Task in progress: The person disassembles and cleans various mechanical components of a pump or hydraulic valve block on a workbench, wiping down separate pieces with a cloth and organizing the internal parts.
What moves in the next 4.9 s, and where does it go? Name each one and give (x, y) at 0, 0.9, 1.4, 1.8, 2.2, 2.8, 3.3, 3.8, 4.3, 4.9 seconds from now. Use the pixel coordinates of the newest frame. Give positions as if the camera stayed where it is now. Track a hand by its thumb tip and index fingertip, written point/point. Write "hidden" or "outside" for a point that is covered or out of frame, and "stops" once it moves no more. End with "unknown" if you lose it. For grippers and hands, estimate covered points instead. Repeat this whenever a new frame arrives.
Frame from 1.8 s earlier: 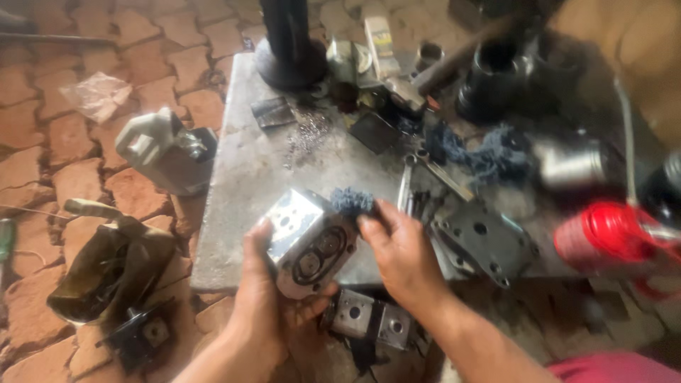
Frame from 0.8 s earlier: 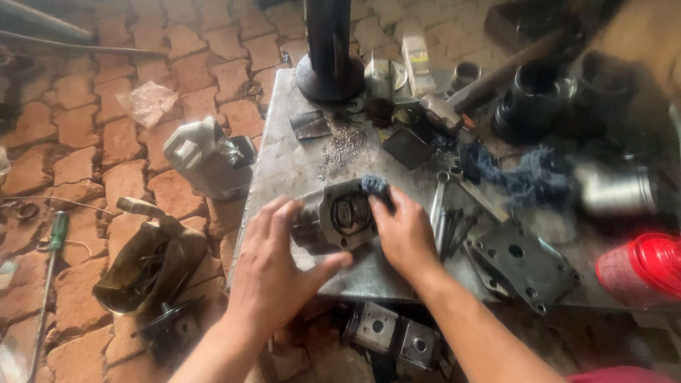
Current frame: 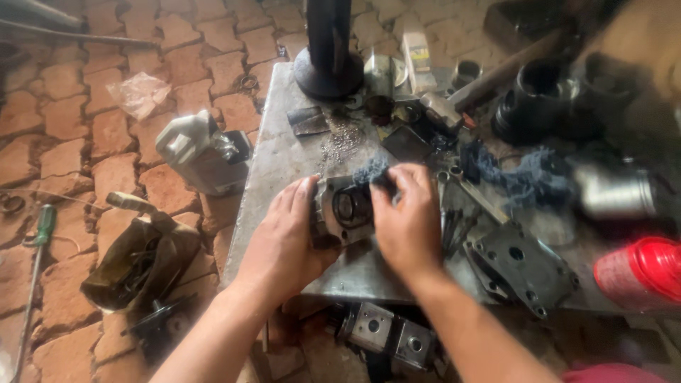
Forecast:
metal gear pump housing: (343, 211) (346, 208) (346, 207) (335, 216) (347, 208) (345, 206) (345, 196) (348, 207) (346, 208) (329, 199)
small blue rag: (373, 173) (390, 183) (343, 235) (335, 198) (400, 186) (379, 201) (325, 219) (431, 186) (594, 188) (552, 214)
left hand: (332, 249)/(311, 176) (336, 247)/(311, 176) (322, 249)/(312, 174) (331, 249)/(313, 176) (332, 246)/(314, 172) (334, 244)/(314, 171) (321, 245)/(308, 172) (335, 245)/(310, 174) (342, 248)/(310, 166) (335, 231)/(300, 166)
right hand: (371, 189)/(382, 177) (405, 204)/(405, 185) (357, 262)/(341, 258) (359, 227)/(345, 210) (410, 209)/(409, 188) (388, 218)/(384, 209) (334, 241)/(329, 227) (447, 204)/(439, 190) (618, 172)/(619, 159) (542, 183)/(549, 171)

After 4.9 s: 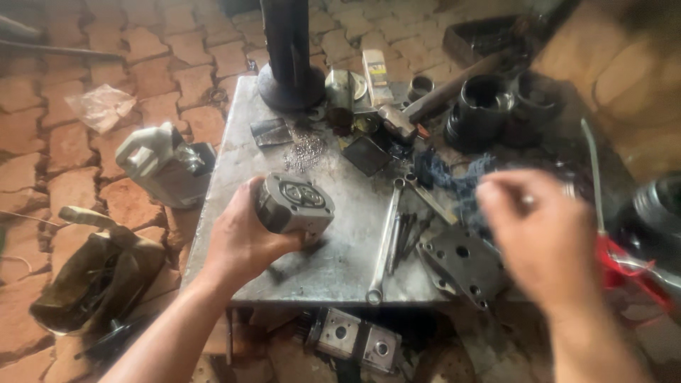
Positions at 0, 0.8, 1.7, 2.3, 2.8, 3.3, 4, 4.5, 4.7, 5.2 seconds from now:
metal gear pump housing: (294, 207) (330, 215) (321, 230) (321, 246) (322, 244) (324, 244) (313, 249) (324, 235) (313, 239) (316, 235)
left hand: (300, 239)/(265, 176) (325, 262)/(306, 179) (312, 279)/(295, 194) (319, 292)/(299, 209) (317, 286)/(308, 210) (314, 295)/(294, 200) (311, 291)/(293, 211) (310, 284)/(288, 196) (303, 279)/(281, 207) (301, 276)/(291, 202)
right hand: (484, 187)/(490, 177) (322, 278)/(373, 165) (316, 285)/(362, 192) (311, 293)/(359, 204) (313, 287)/(360, 200) (315, 296)/(366, 207) (308, 292)/(361, 209) (310, 287)/(368, 201) (305, 285)/(352, 203) (310, 285)/(354, 197)

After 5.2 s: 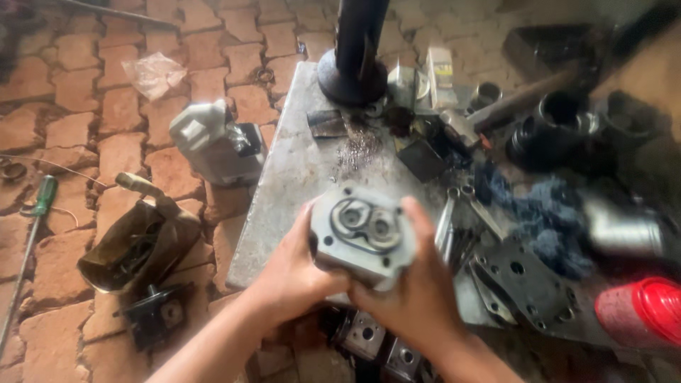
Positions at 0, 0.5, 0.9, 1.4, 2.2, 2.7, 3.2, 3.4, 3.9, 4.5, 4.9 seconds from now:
metal gear pump housing: (363, 236) (364, 234) (357, 239) (356, 238) (361, 242) (356, 236) (356, 245) (367, 237) (360, 237) (354, 240) (355, 249)
left hand: (346, 276)/(341, 198) (348, 279)/(341, 202) (347, 276)/(341, 207) (347, 274)/(340, 206) (349, 279)/(337, 204) (344, 274)/(336, 203) (344, 278)/(337, 207) (348, 275)/(331, 199) (340, 270)/(328, 199) (339, 272)/(325, 202) (341, 284)/(317, 212)
right hand: (349, 284)/(408, 203) (347, 284)/(417, 207) (343, 283)/(404, 214) (342, 275)/(400, 211) (349, 290)/(417, 218) (349, 281)/(414, 213) (343, 284)/(406, 212) (352, 284)/(424, 219) (348, 280)/(415, 211) (345, 281)/(401, 213) (341, 283)/(397, 222)

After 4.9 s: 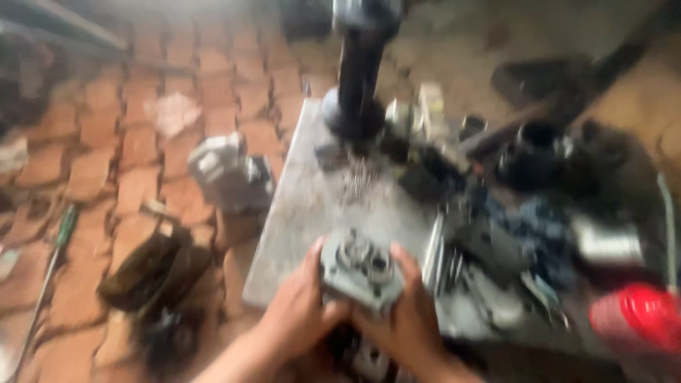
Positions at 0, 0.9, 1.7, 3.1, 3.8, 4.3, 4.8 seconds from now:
metal gear pump housing: (360, 269) (361, 256) (336, 243) (344, 230) (339, 220) (340, 221) (332, 221)
left hand: (347, 304)/(323, 236) (345, 285)/(325, 231) (303, 235)/(316, 229) (319, 228)/(322, 237) (320, 221)/(314, 236) (325, 222)/(313, 233) (318, 219)/(306, 231)
right hand: (347, 303)/(398, 243) (347, 294)/(396, 236) (359, 263)/(376, 219) (379, 238)/(386, 222) (348, 259)/(372, 243) (355, 259)/(369, 245) (354, 256)/(360, 243)

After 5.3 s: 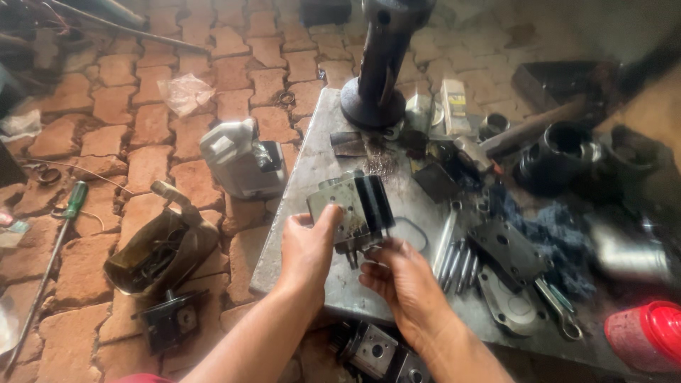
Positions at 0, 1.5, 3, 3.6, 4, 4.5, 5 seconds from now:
metal gear pump housing: (351, 211) (360, 203) (313, 178) (304, 187) (307, 206) (296, 211) (301, 199)
small curved rubber seal: (372, 249) (371, 246) (392, 246) stops
left hand: (336, 208)/(321, 218) (345, 204)/(327, 211) (286, 186)/(293, 195) (270, 190)/(281, 202) (271, 211)/(284, 215) (259, 214)/(269, 221) (262, 199)/(273, 214)
right hand: (378, 250)/(371, 241) (353, 247)/(354, 240) outside/(308, 382) (300, 332)/(302, 321) (299, 330)/(303, 322) (296, 330)/(301, 325) (294, 335)/(298, 334)

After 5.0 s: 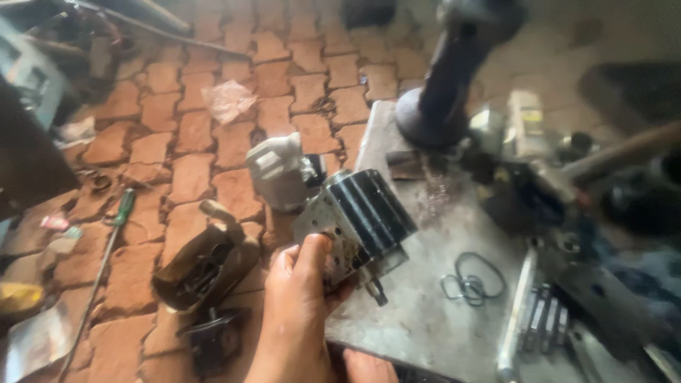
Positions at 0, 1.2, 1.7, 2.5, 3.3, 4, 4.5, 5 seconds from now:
metal gear pump housing: (356, 228) (373, 225) (366, 224) (394, 231) (402, 282) (411, 287) (429, 276) (410, 306)
left hand: (316, 228)/(325, 242) (339, 234)/(356, 250) (332, 231)/(346, 238) (371, 235)/(368, 236) (383, 311)/(353, 255) (395, 310)/(363, 239) (403, 309)/(382, 223) (392, 338)/(373, 258)
right hand: (333, 357)/(337, 356) outside outside/(348, 382) (500, 278)/(504, 233) (390, 331)/(448, 250) (398, 327)/(463, 250) (413, 330)/(480, 243) (394, 353)/(451, 276)

